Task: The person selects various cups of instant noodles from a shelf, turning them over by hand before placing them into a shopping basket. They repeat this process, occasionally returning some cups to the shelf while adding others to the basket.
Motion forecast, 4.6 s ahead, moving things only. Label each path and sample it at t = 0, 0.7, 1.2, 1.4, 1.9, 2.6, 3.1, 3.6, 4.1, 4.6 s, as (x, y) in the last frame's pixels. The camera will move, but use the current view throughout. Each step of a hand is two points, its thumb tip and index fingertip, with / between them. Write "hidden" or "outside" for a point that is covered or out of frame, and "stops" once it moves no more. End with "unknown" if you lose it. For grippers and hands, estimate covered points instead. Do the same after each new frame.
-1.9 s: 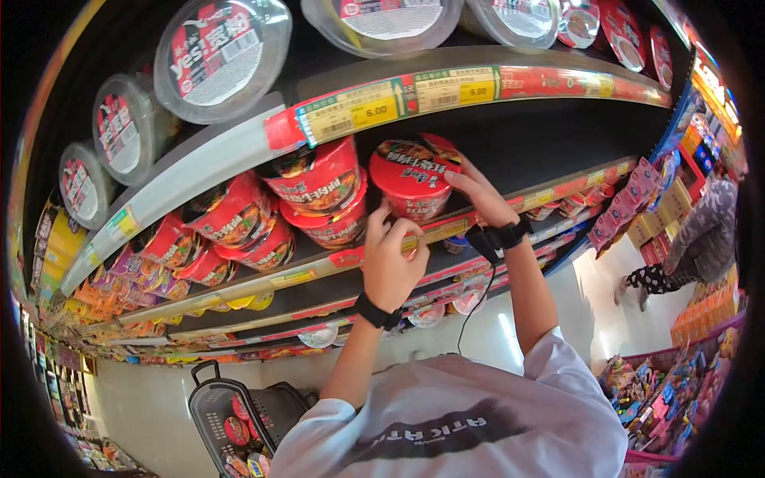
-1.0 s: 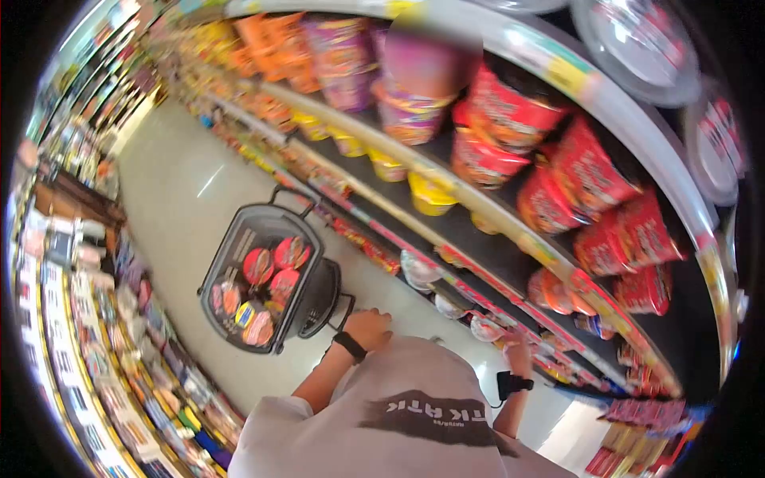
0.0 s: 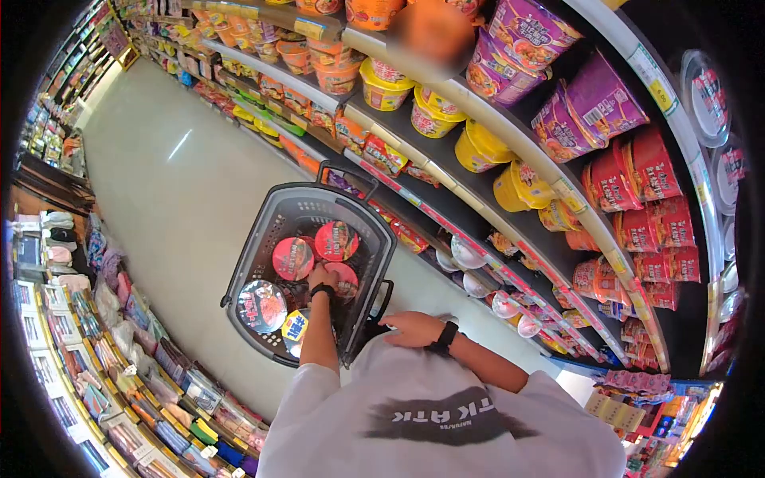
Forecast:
red instant noodle cup: (336, 241) (336, 240) (332, 267) (370, 307) (501, 330) (621, 371) (636, 379) (676, 345) (689, 318) (687, 297)
left hand: (332, 271)/(322, 263) (325, 252)/(321, 258) (308, 289)/(313, 292) (336, 322)/(340, 327) (467, 346)/(463, 346) (621, 370)/(620, 366) (652, 371)/(653, 366) (669, 362)/(687, 334) (684, 334)/(701, 303) (687, 309)/(696, 285)
right hand: (387, 340)/(382, 323) (396, 337)/(394, 322) (393, 316)/(387, 310) (403, 311)/(396, 317) (515, 334)/(492, 347) (608, 390)/(609, 375) (616, 387)/(622, 372) (666, 363)/(666, 344) (684, 330)/(687, 312) (682, 308)/(689, 291)

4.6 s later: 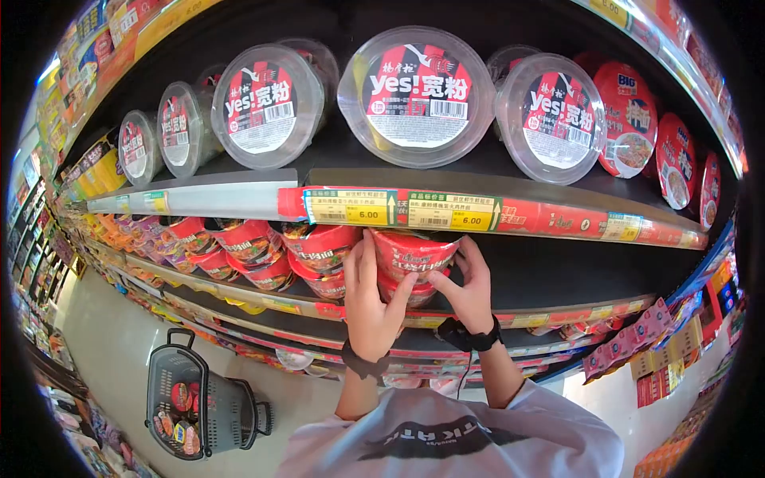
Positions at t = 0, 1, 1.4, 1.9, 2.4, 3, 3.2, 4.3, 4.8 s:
red instant noodle cup: (198, 404) (198, 404) (198, 404) (198, 404) (197, 400) (195, 397) (178, 397) (323, 434) (429, 451)
left hand: (414, 275)/(368, 233) (305, 433)/(303, 420) (251, 432)/(247, 420) (186, 407)/(187, 403) (204, 403)/(201, 400) (189, 397)/(186, 396) (169, 398)/(165, 395) (294, 444)/(292, 407) (403, 477)/(410, 425)
right hand: (428, 276)/(452, 233) (325, 443)/(324, 428) (278, 424)/(277, 407) (194, 422)/(195, 412) (195, 417)/(193, 410) (202, 409)/(205, 402) (189, 408)/(192, 402) (351, 453)/(370, 428) (445, 474)/(477, 448)

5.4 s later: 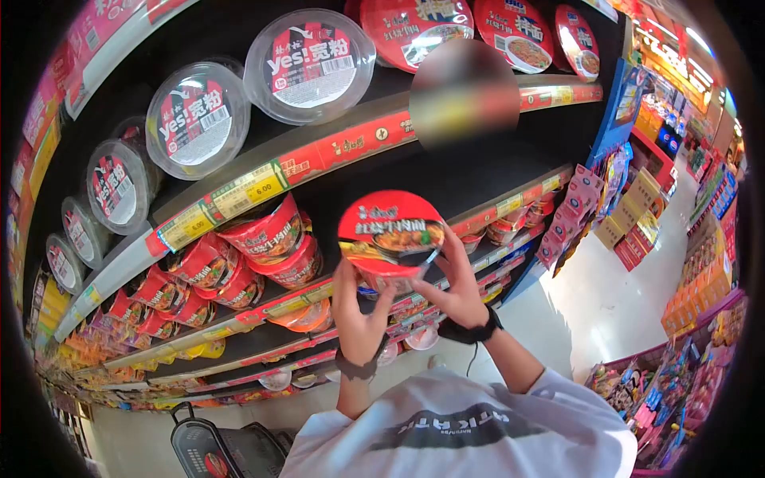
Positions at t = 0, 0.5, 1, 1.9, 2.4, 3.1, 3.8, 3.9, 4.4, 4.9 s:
red instant noodle cup: (391, 239) (348, 213) (352, 218) (356, 233) stops
red instant noodle cup: (216, 464) (216, 464) (216, 464) (216, 464) (216, 464) (215, 463) (207, 457) (206, 455) (227, 454) (340, 445)
left hand: (389, 288)/(351, 254) (364, 248)/(323, 232) (368, 262)/(327, 241) (340, 466)/(334, 456) outside/(250, 473) (211, 456)/(208, 460) (204, 462)/(201, 459) (203, 462)/(201, 461) (208, 463)/(203, 455) (330, 473)/(303, 426)
right hand: (415, 286)/(440, 222) (377, 243)/(387, 187) (380, 248)/(395, 193) (373, 446)/(372, 432) (275, 458)/(273, 447) outside (229, 472)/(230, 470) (224, 473)/(224, 469) (237, 456)/(238, 441) (370, 462)/(360, 458)

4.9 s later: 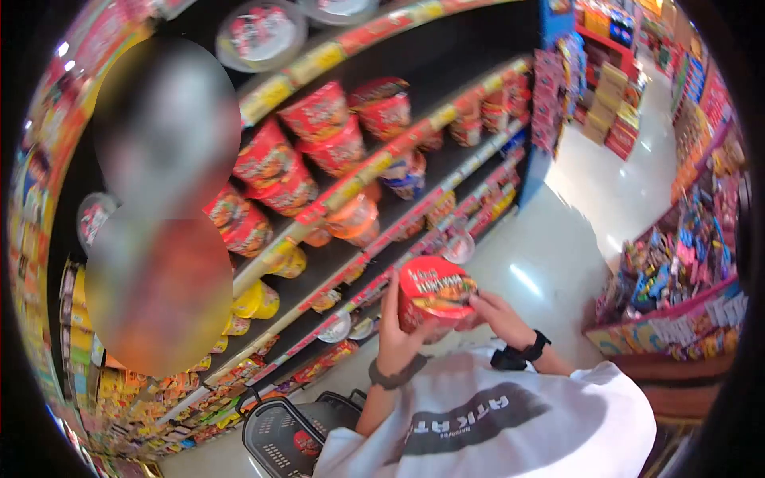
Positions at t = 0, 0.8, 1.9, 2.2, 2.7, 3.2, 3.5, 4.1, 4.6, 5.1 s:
red instant noodle cup: (435, 294) (502, 184) (396, 62) (376, 75) stops
left hand: (439, 320)/(395, 273) (504, 206)/(474, 152) (411, 69)/(365, 53) (392, 83)/(346, 72) (431, 204)/(416, 191) (450, 334)/(443, 321) (383, 381)/(374, 371) (298, 442)/(298, 441) (311, 441)/(318, 439) (302, 432)/(308, 431)
right hand: (471, 299)/(458, 307) (513, 227)/(528, 206) (418, 75)/(418, 54) (401, 84)/(397, 64) (454, 201)/(444, 193) (476, 331)/(468, 320) (429, 355)/(424, 343) (299, 460)/(295, 457) (318, 457)/(317, 455) (319, 456)/(317, 453)

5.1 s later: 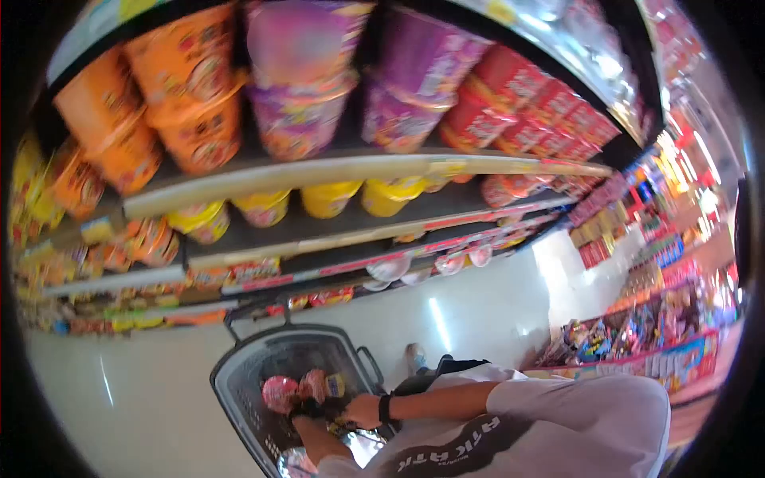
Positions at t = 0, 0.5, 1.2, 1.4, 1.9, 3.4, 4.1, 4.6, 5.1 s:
black noodle cup with yellow label: (324, 385) (324, 385) (324, 385) (324, 389) (450, 351) (612, 234) (618, 171) (597, 143) (593, 143)
left hand: (280, 383)/(283, 382) (294, 388)/(291, 390) (305, 396)/(298, 397) (319, 410)/(312, 411) (477, 359)/(463, 357) (620, 242)/(622, 219) (623, 183)/(626, 171) (610, 165)/(611, 155) (609, 173)/(608, 165)
right hand: (359, 422)/(350, 418) (362, 422)/(356, 418) (359, 421)/(355, 418) (368, 401)/(358, 397) (467, 358)/(454, 359) (625, 252)/(624, 242) (624, 188)/(622, 176) (608, 157)/(601, 138) (601, 159)/(593, 137)

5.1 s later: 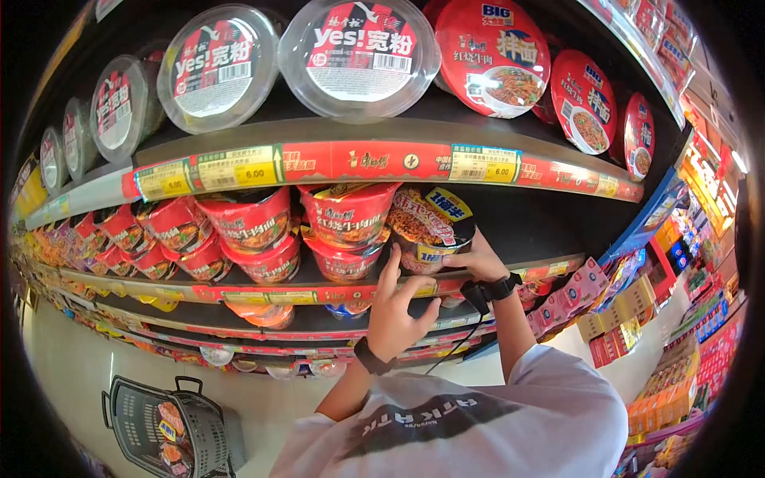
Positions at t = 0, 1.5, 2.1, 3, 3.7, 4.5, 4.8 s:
black noodle cup with yellow label: (430, 227) (428, 244) stops
black noodle bowl with pink lettering: (174, 458) (174, 458) (174, 458) (173, 457) (177, 463) (273, 459) outside
left hand: (435, 302)/(431, 281) outside outside (163, 464)/(154, 449) (164, 464)/(162, 461) outside/(229, 454) outside
right hand: (442, 262)/(448, 211) outside/(257, 476) outside/(216, 474) (175, 473)/(176, 461) (167, 467)/(168, 453) outside/(310, 461) outside

